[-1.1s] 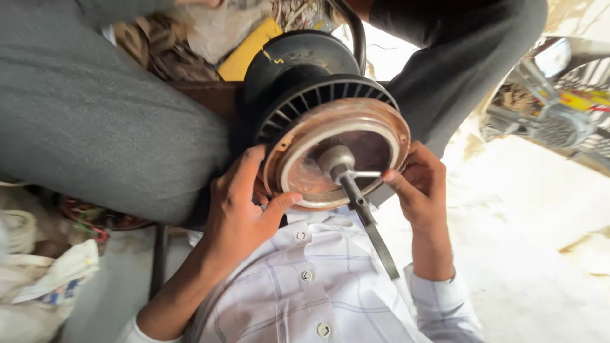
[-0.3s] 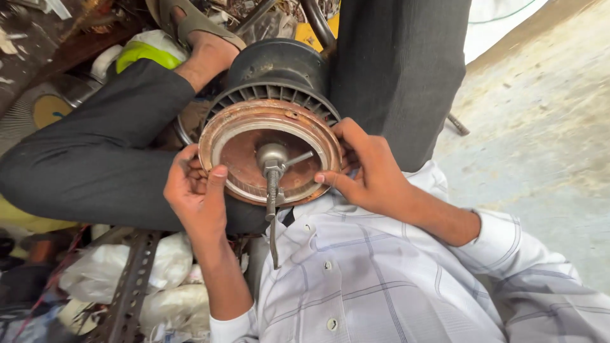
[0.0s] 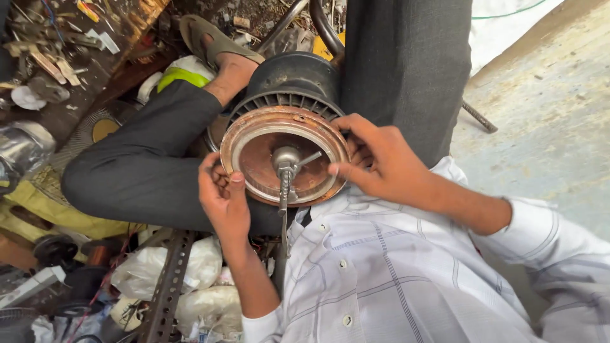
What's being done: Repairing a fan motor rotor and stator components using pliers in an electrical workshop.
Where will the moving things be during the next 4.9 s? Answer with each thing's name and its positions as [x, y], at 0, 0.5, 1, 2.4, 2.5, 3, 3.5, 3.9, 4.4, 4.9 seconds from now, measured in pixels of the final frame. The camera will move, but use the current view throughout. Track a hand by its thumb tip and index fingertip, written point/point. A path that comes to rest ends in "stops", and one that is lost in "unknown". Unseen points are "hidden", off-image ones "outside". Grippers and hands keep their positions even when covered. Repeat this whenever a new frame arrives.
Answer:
round copper-brown fan motor cover with threaded puller: [285, 156] [280, 161] [274, 163] [300, 144] [304, 146] [311, 138] [310, 137] [308, 133] [307, 128] [279, 153]
left hand: [239, 170]/[224, 151] [220, 184]/[226, 160] [227, 186]/[232, 163] [289, 196]/[265, 181] [289, 199]/[266, 187] [291, 207]/[260, 193] [316, 209]/[271, 178] [296, 208]/[265, 178] [264, 182]/[260, 172] [237, 179]/[238, 173]
right hand: [330, 168]/[330, 130] [325, 163]/[319, 115] [319, 161]/[317, 108] [337, 111]/[337, 80] [342, 110]/[341, 76] [356, 96]/[358, 63] [340, 99]/[339, 71] [350, 86]/[346, 61] [362, 79]/[356, 61] [318, 106]/[321, 102]

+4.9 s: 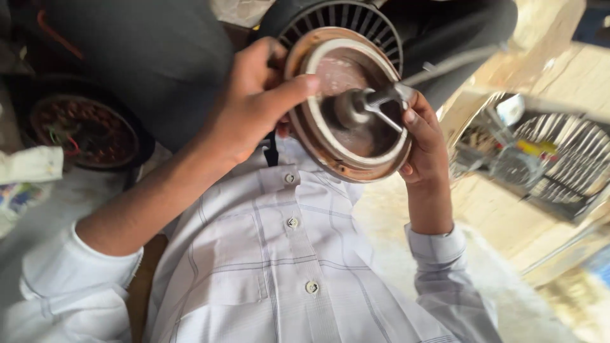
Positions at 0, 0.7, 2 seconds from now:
left hand: [316, 87]/[298, 77] [301, 82]/[288, 62] [317, 53]/[324, 36]
right hand: [409, 109]/[401, 105] [410, 108]/[421, 102] [372, 165]/[369, 163]

